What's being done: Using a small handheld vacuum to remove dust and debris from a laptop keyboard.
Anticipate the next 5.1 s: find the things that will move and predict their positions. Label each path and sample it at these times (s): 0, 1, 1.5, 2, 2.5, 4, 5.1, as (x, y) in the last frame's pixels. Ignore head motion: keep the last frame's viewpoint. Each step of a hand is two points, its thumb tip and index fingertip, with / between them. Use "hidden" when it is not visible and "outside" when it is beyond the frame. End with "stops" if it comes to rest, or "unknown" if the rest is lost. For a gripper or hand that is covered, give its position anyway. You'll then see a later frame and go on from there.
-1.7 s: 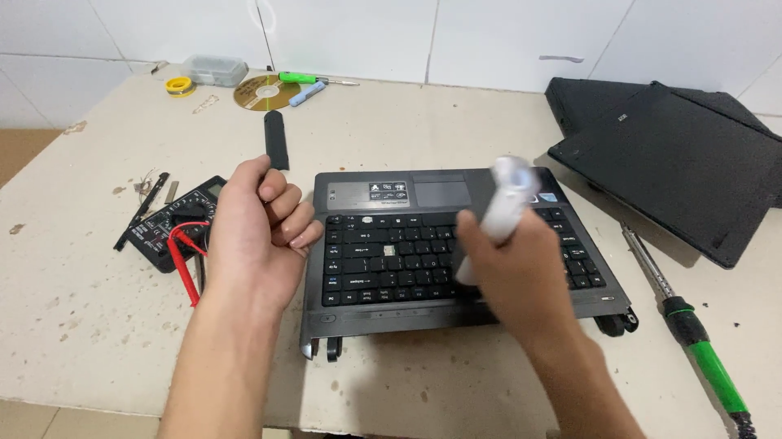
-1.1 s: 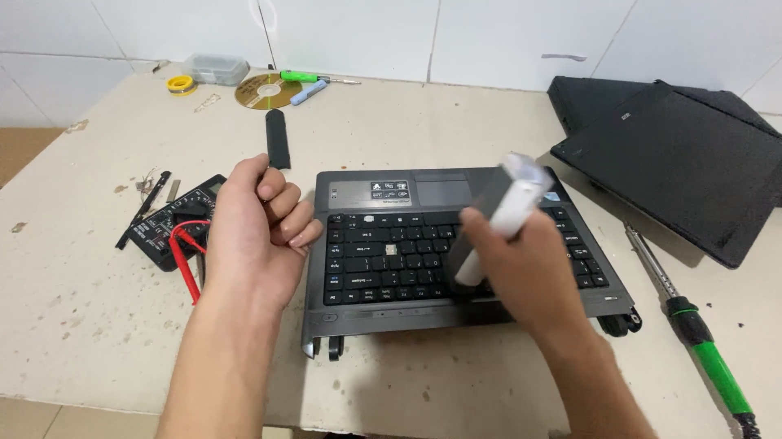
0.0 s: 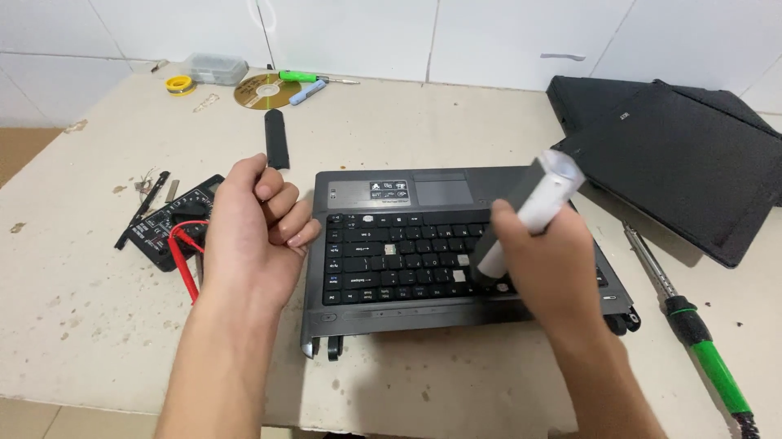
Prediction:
white and gray handheld keyboard vacuum: (527, 215) (526, 215) (514, 217) (496, 221) stops
right hand: (496, 210)/(514, 230) (492, 205)/(508, 229) (478, 210)/(501, 226) (456, 215)/(470, 246) (451, 216)/(464, 233) (447, 218)/(463, 237) (450, 217)/(464, 228)

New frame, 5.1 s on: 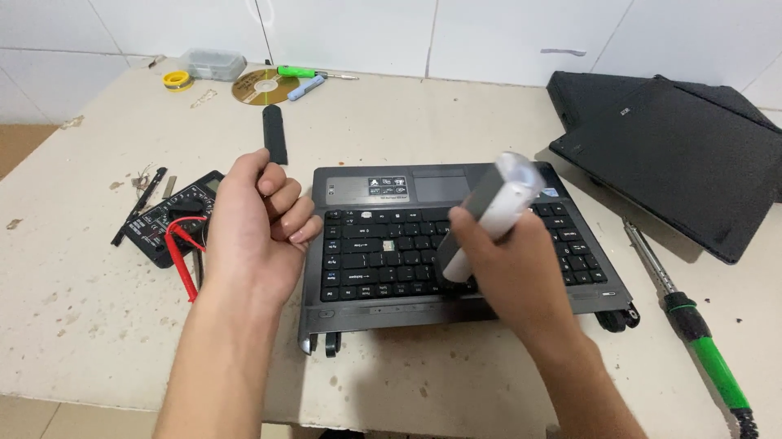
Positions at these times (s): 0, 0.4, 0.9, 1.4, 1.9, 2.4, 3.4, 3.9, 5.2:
white and gray handheld keyboard vacuum: (491, 217) (516, 211) (512, 212) (514, 211) (504, 212) (502, 212) (500, 211) (502, 211) (493, 212)
right hand: (449, 213)/(464, 223) (478, 200)/(493, 219) (472, 205)/(490, 227) (471, 205)/(489, 216) (460, 208)/(476, 219) (465, 209)/(479, 219) (456, 208)/(476, 216) (462, 207)/(481, 211) (458, 214)/(478, 228)

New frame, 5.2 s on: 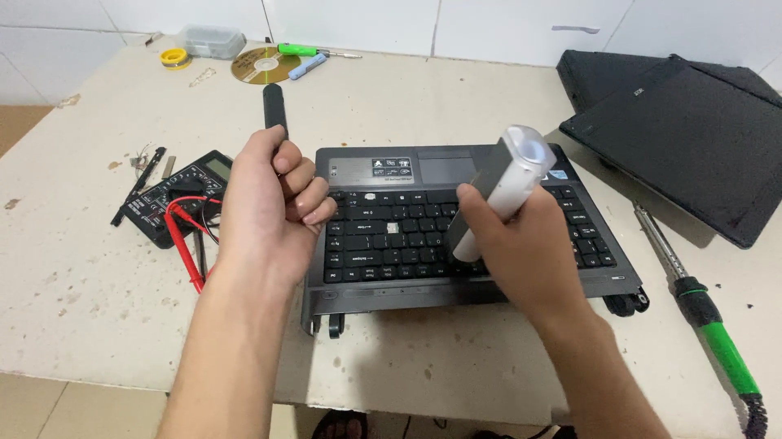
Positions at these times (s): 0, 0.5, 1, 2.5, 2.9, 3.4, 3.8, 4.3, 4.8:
white and gray handheld keyboard vacuum: (501, 194) (513, 194) (510, 194) (510, 198) (505, 198) (493, 202) (480, 203) (471, 206) (435, 220)
right hand: (465, 196)/(485, 211) (473, 188)/(495, 200) (471, 190)/(489, 210) (474, 193)/(494, 210) (464, 198)/(488, 217) (449, 192)/(465, 209) (427, 206)/(444, 210) (426, 213)/(447, 218) (405, 227)/(424, 223)

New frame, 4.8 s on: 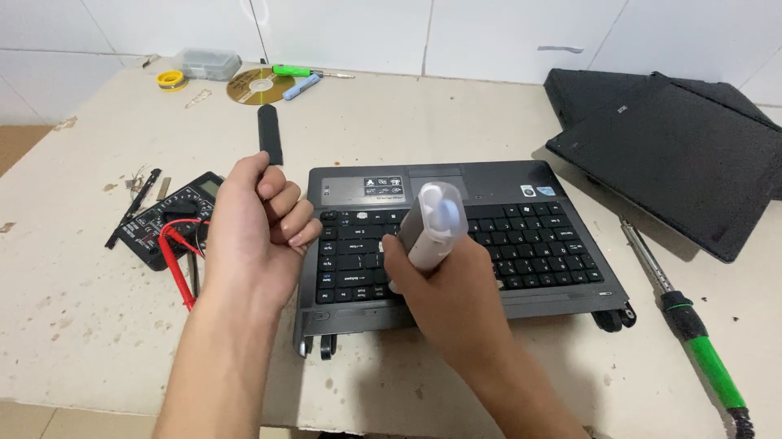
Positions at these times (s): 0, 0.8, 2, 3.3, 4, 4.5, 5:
white and gray handheld keyboard vacuum: (426, 235) (417, 239) (370, 258) (401, 226) (484, 212) (482, 213) (500, 210)
left hand: (269, 159)/(259, 193) (268, 157)/(259, 193) (264, 157)/(250, 197) (260, 157)/(249, 197) stops
right hand: (397, 243)/(416, 238) (370, 244)/(387, 237) (331, 272)/(343, 253) (363, 238)/(379, 278) (445, 212)/(461, 226) (434, 219)/(445, 220) (452, 217)/(473, 240)

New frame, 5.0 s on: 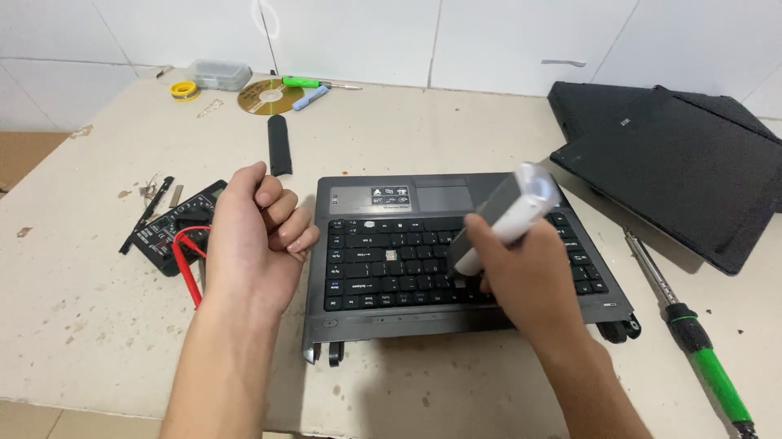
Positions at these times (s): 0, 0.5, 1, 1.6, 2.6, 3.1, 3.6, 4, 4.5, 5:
white and gray handheld keyboard vacuum: (505, 219) (487, 223) (520, 218) (514, 218) (566, 217) (554, 218) (597, 214) (613, 214) (599, 210) (616, 206)
right hand: (457, 226)/(477, 249) (437, 236)/(461, 242) (482, 215)/(499, 246) (469, 224)/(481, 229) (538, 210)/(550, 239) (524, 216)/(519, 218) (563, 213)/(572, 250) (579, 212)/(594, 251) (567, 207)/(577, 236) (587, 207)/(605, 204)

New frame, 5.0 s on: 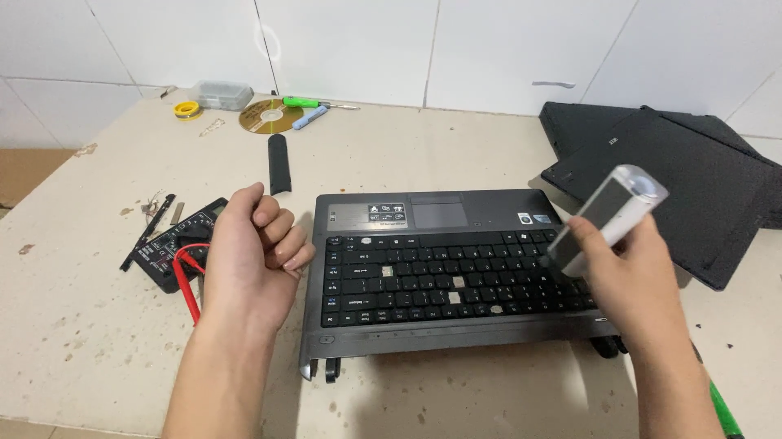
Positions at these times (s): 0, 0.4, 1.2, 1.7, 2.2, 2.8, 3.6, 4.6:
white and gray handheld keyboard vacuum: (605, 222) (604, 223) (636, 228) (632, 231) (588, 221) (508, 241) (537, 235) (454, 253)
left hand: (264, 189)/(253, 228) (266, 190)/(255, 227) (265, 191)/(252, 228) (285, 188)/(274, 225) (293, 186)/(279, 221) (277, 185)/(264, 221) stops
right hand: (578, 223)/(595, 220) (576, 222)/(590, 237) (608, 221)/(617, 236) (605, 226)/(611, 249) (560, 222)/(586, 240) (477, 239)/(489, 250) (511, 232)/(514, 247) (420, 256)/(427, 255)

